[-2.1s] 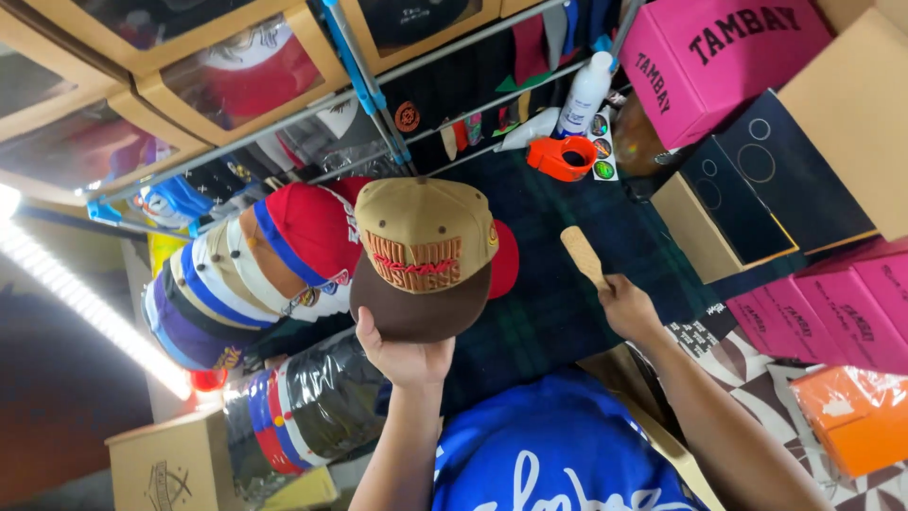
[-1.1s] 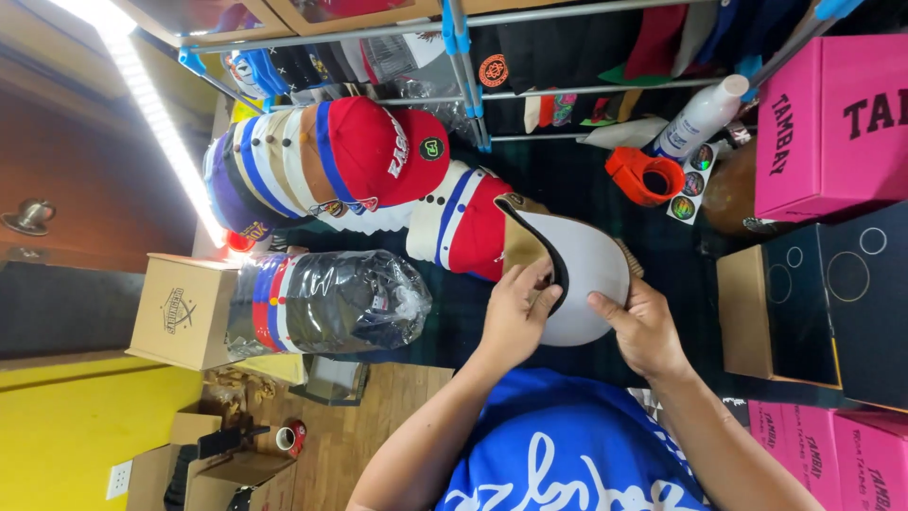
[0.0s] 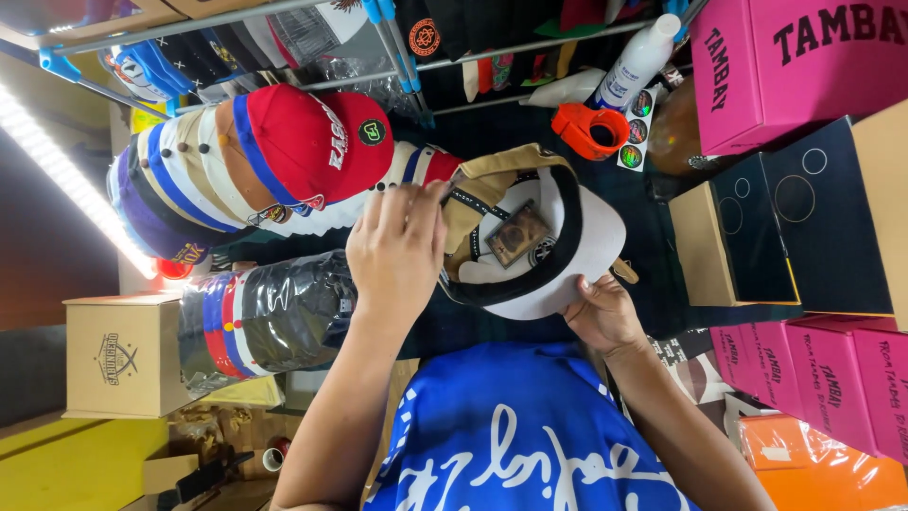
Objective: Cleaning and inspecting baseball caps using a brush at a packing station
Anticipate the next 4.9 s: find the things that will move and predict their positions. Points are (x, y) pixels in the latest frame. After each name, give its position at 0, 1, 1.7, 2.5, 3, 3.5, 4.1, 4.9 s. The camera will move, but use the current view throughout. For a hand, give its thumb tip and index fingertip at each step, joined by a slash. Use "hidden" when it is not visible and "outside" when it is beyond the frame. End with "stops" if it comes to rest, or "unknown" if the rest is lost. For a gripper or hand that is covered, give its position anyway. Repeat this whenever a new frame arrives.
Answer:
tan baseball cap with brown brim: (528, 236) (548, 231) (590, 239) (574, 241) (529, 244) (497, 251) (492, 252) (512, 222)
holographic card in plastic sleeve: (516, 234) (556, 242) (556, 221) (500, 251) (511, 233) (501, 242) (495, 252) (523, 224)
left hand: (433, 197)/(440, 182) (540, 244)/(540, 239) (538, 249)/(529, 203) (465, 227)/(535, 195) (503, 225)/(500, 214) (487, 233)/(495, 200) (503, 252)/(515, 218) (526, 236)/(530, 193)
right hand: (580, 276)/(577, 260) (602, 273)/(607, 256) (630, 279)/(637, 266) (620, 283)/(626, 265) (573, 294)/(578, 275) (534, 304)/(540, 284) (535, 305)/(540, 283) (564, 272)/(560, 251)

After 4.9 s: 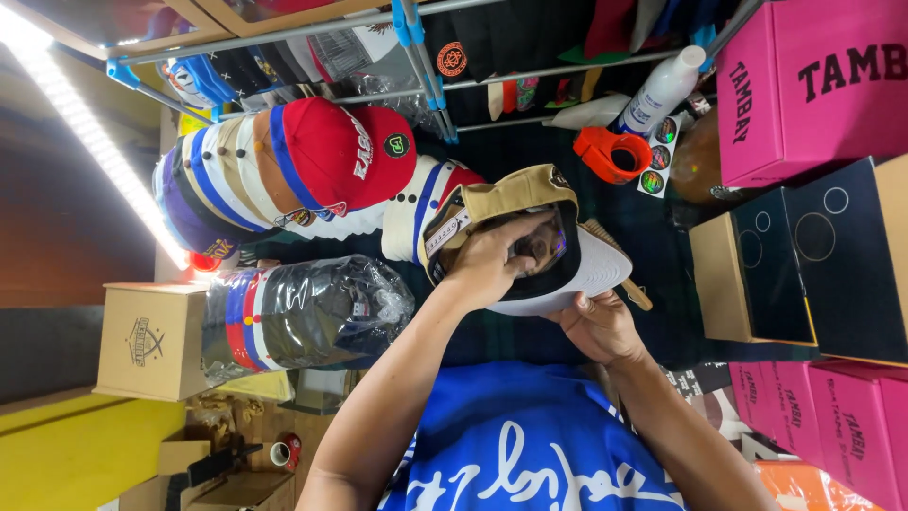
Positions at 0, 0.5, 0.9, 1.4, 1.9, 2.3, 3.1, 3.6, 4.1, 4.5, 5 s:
tan baseball cap with brown brim: (528, 241) (534, 236) (538, 236) (531, 238) (527, 242) (519, 249) (523, 248) (517, 256) (523, 241) (538, 233) (521, 221)
holographic card in plastic sleeve: (538, 244) (538, 230) (543, 228) (537, 229) (532, 235) (531, 249) (522, 241) (523, 255) (527, 249) (528, 241) hidden
left hand: (540, 256)/(547, 215) (544, 257)/(520, 214) (550, 258)/(525, 216) (547, 262)/(525, 200) (540, 266)/(524, 202) (529, 260)/(535, 211) (532, 248)/(519, 214) (542, 274)/(542, 235) (542, 253)/(536, 234) (473, 234)/(402, 180) (444, 271)/(483, 199)
right hand: (576, 294)/(574, 274) (587, 272)/(582, 252) (590, 276)/(588, 258) (582, 280)/(580, 265) (576, 286)/(574, 267) (570, 290)/(566, 271) (575, 284)/(572, 268) (573, 292)/(570, 275) (576, 281)/(573, 264) (591, 277)/(589, 259) (561, 289)/(552, 275)

